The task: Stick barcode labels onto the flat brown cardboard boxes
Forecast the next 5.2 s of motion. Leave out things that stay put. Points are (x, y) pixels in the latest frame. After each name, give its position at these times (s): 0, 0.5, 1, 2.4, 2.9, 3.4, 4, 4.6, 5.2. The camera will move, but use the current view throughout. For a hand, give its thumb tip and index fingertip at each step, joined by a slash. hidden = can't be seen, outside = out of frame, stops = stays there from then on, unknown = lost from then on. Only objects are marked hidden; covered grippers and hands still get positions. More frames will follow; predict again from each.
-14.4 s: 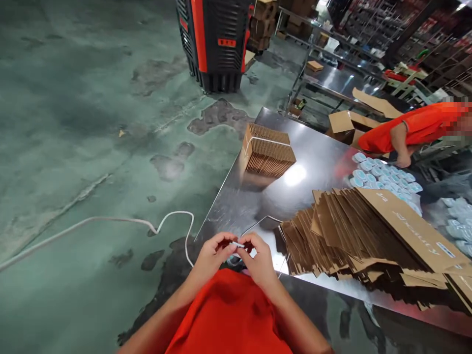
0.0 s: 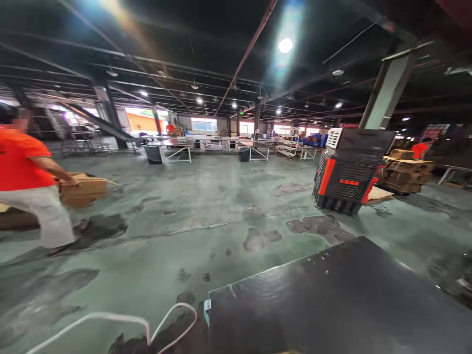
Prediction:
strip of barcode labels: (207, 306) (207, 306) (207, 306) hidden (198, 298) (172, 302) outside outside outside

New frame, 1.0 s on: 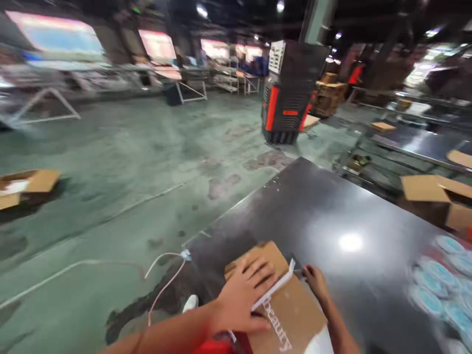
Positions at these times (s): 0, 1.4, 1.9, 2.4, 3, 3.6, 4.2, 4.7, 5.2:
stack of flat brown cardboard boxes: (279, 303) hidden hidden (250, 277) (250, 286) stops
strip of barcode labels: (186, 255) hidden (178, 252) (133, 281) outside outside outside outside outside
white barcode sticker: hidden hidden hidden hidden hidden (238, 348) (291, 312) (288, 303) (287, 303)

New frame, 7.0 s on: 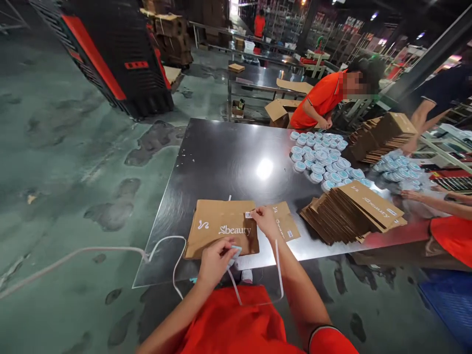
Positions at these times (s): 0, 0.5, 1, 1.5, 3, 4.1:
flat brown beauty box: (223, 226) (223, 226) (225, 228) (283, 225) (282, 222) hidden
white barcode sticker: (249, 214) (248, 216) (251, 217) hidden (289, 235) hidden
white barcode sticker: hidden hidden hidden hidden (249, 217) (296, 229)
left hand: (236, 247)/(234, 253) (235, 247)/(232, 254) (232, 253)/(231, 254) (233, 258)/(233, 257) (232, 246)/(228, 249) (234, 253)/(234, 245)
right hand: (251, 210)/(251, 216) (247, 214)/(251, 216) (248, 216)/(257, 215) (294, 220)/(293, 223) (247, 215)/(252, 215) (270, 229)/(269, 230)

